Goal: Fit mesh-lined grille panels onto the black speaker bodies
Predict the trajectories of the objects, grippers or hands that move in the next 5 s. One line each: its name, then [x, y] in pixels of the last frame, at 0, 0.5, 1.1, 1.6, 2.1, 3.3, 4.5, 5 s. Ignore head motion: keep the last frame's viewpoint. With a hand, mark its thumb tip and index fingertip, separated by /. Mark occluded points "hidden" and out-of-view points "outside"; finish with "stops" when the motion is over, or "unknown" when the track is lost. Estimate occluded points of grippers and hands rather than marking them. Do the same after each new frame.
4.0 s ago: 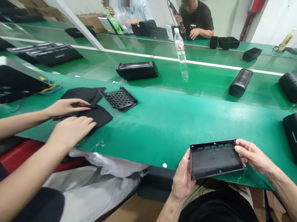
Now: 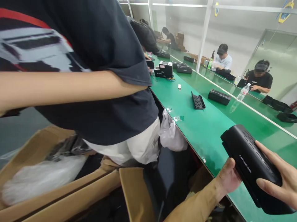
black perforated grille panel: [239, 172] [242, 170] [244, 160] [260, 175] [258, 169] [256, 187] [288, 136] outside
black speaker body: [253, 165] [252, 163] [256, 153] [267, 164] [258, 163] [260, 175] [286, 140] outside
left hand: [232, 159]/[250, 154] [235, 155]/[249, 152] [246, 149]/[244, 136] [248, 151]/[248, 128] [245, 152]/[237, 153] [250, 167]/[243, 146] [247, 137]/[238, 128] unknown
right hand: [257, 174]/[252, 142] [257, 173]/[254, 143] [264, 177]/[281, 162] [287, 187]/[291, 164] [283, 167]/[275, 163] [284, 198]/[285, 177] outside/[291, 147] [276, 165]/[279, 170]

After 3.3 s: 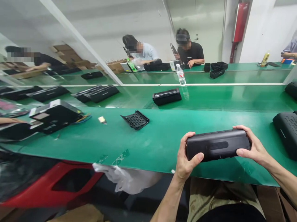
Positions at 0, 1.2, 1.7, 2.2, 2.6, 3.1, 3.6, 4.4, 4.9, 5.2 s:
black perforated grille panel: [219, 157] [228, 91] [250, 88] stops
black speaker body: [218, 145] [228, 95] [250, 91] stops
stack of black mesh sheets: hidden hidden outside outside outside outside [234, 149] [216, 142] [214, 143] [215, 141]
left hand: [201, 153]/[192, 135] [197, 120]/[190, 115] unknown
right hand: [236, 150]/[235, 129] [234, 95]/[233, 98] [224, 126]/[230, 126] outside outside outside [246, 140]/[238, 144] [234, 140]/[234, 142] [229, 145]/[228, 144] [228, 143]/[230, 147]

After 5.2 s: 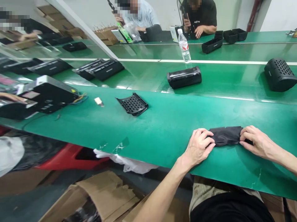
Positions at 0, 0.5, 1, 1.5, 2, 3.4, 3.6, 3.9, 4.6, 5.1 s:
stack of black mesh sheets: [226, 136] [234, 144] [231, 142] [231, 141] [231, 141] [226, 145] stops
black perforated grille panel: [132, 104] [132, 104] [132, 104] [132, 104] [132, 104] [132, 104] [127, 103] [137, 105] [221, 123] [227, 119]
black mesh sheet: hidden hidden hidden hidden hidden hidden hidden hidden [275, 149] [255, 141]
left hand: [213, 143]/[214, 145] [208, 134]/[209, 138] [214, 133]/[213, 135] [211, 131]/[213, 134] [213, 133]/[213, 131] [204, 145]/[206, 143] [101, 143]/[103, 153] [114, 125]/[110, 122] [213, 112]/[213, 112] [233, 133]/[235, 133]
right hand: [242, 140]/[243, 144] [252, 131]/[254, 133] [248, 146]/[250, 145] [251, 146]/[251, 146] [244, 145]/[247, 146] unknown

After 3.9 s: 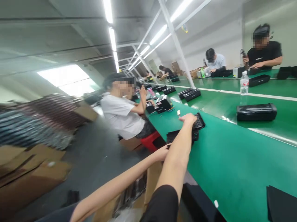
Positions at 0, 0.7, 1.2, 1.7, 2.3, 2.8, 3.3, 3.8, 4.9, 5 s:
black perforated grille panel: [198, 121] [282, 173] outside outside [292, 177] outside outside outside outside outside
black mesh sheet: hidden outside outside outside [292, 180] outside outside outside outside outside
left hand: [187, 133]/[184, 130] [273, 154]/[273, 155] outside [277, 167]/[274, 171] [265, 160]/[262, 155] [286, 176]/[272, 165] [296, 220]/[274, 180] [290, 221]/[275, 186] outside/[276, 187] outside/[277, 187]

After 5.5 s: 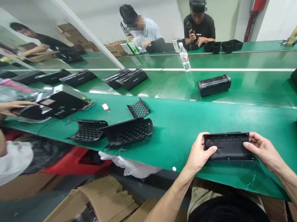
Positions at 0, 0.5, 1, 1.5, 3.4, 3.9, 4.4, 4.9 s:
stack of black mesh sheets: [230, 133] [230, 133] [230, 133] [230, 133] [230, 133] [229, 136] [228, 139] [227, 143]
black perforated grille panel: [229, 147] [231, 147] [231, 147] [232, 145] [206, 129] stops
left hand: [218, 147]/[210, 136] [214, 141]/[212, 136] [213, 142]/[213, 138] [218, 149]/[213, 136] [198, 153]/[191, 138] outside outside [214, 169]/[217, 156]
right hand: [243, 141]/[244, 140] [245, 142]/[246, 140] [248, 142]/[249, 139] [249, 142]/[250, 138] unknown

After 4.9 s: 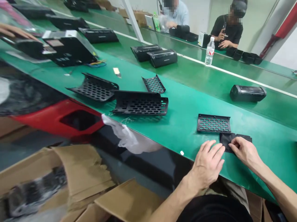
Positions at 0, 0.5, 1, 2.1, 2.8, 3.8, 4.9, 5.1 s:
stack of black mesh sheets: [235, 142] [236, 146] [242, 144] [242, 140] stops
black perforated grille panel: [213, 124] [213, 124] [213, 124] [213, 124] [212, 126] [242, 160] stops
black mesh sheet: hidden hidden hidden [218, 127] [212, 126] [243, 161] stops
left hand: [222, 161]/[226, 150] [225, 160]/[227, 148] [232, 152]/[230, 142] [212, 121]/[211, 124] [199, 120]/[198, 117] [227, 148]/[222, 141] [223, 147]/[221, 141] [221, 147]/[219, 140]
right hand: [231, 145]/[233, 147] [253, 138]/[253, 142] unknown

